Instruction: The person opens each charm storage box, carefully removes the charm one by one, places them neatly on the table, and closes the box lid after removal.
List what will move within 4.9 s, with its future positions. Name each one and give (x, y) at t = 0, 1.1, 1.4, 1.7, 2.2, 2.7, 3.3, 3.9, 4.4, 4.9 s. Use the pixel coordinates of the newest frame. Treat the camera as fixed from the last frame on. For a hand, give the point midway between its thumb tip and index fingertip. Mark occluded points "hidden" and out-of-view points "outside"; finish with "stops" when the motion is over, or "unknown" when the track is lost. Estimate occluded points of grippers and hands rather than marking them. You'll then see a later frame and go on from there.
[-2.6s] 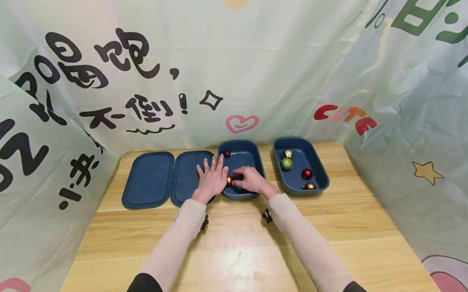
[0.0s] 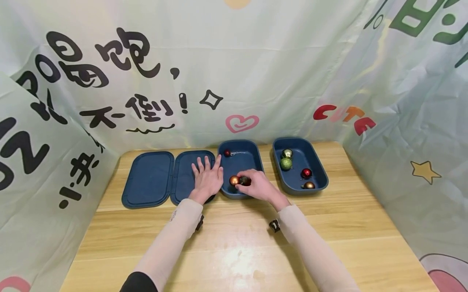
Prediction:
copper ball ornament: (234, 180) (233, 193) (234, 198) (234, 204) (236, 211) (237, 214) (237, 214) (237, 214) (237, 214) (234, 209)
right hand: (239, 182) (238, 196) (240, 201) (239, 207) (241, 214) (243, 217) (243, 217) (244, 217) (243, 216) (243, 210)

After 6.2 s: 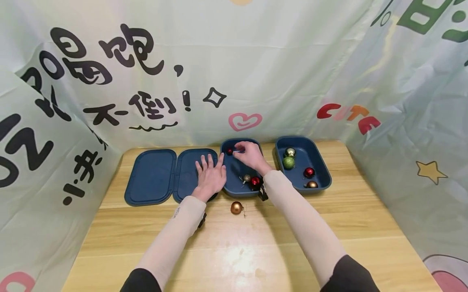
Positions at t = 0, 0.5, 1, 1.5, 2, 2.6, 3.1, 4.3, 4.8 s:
small dark red ball ornament: (230, 151) (230, 151) (230, 151) (229, 150) (228, 151) (230, 151) (235, 151) (250, 179) (253, 189)
right hand: (237, 150) (237, 148) (236, 147) (235, 151) (232, 153) (234, 151) (240, 152) (255, 182) (258, 193)

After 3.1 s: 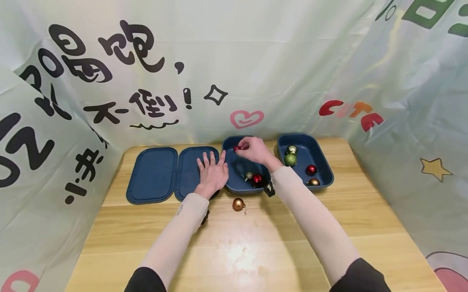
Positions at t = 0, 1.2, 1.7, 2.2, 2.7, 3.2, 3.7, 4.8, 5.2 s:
small dark red ball ornament: (237, 149) (252, 177) (255, 187) (257, 196) (259, 202) stops
right hand: (242, 150) (257, 181) (260, 191) (261, 200) (264, 206) (261, 209) (262, 207) stops

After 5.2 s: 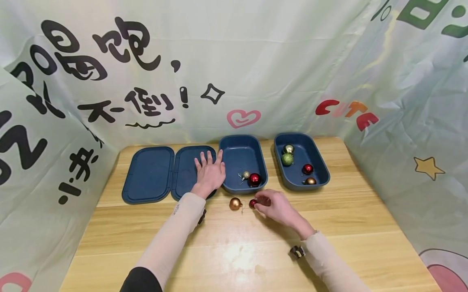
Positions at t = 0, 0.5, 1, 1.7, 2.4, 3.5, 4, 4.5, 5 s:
small pale gold ball ornament: (246, 174) (246, 174) (246, 174) (246, 174) (247, 174) (239, 173) (241, 171) (247, 170) (256, 175)
right hand: (259, 204) (260, 186) (253, 173) (249, 172) (250, 175) (242, 174) (243, 171) (251, 172) (259, 177)

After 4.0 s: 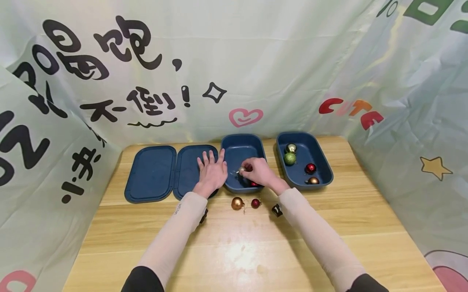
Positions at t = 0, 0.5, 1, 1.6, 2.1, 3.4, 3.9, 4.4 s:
small pale gold ball ornament: (243, 170) (250, 170) (258, 175) (262, 179) (265, 183) (275, 194) (276, 199) (277, 202)
right hand: (245, 171) (253, 171) (261, 176) (266, 181) (269, 183) (280, 196) (281, 201) (281, 204)

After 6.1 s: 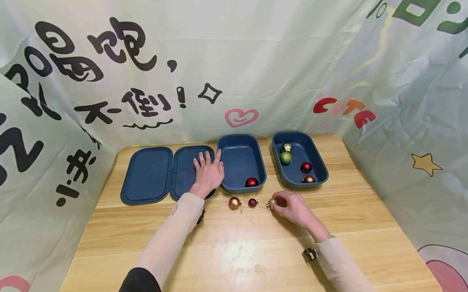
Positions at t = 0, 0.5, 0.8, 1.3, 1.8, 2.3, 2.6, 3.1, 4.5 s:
large shiny red ball ornament: (251, 182) (251, 182) (251, 182) (251, 182) (251, 182) (243, 180) (240, 178) (238, 176) (238, 174)
right hand: (277, 204) (276, 192) (269, 184) (256, 181) (253, 178) (250, 178) (246, 179) (242, 178) (241, 175)

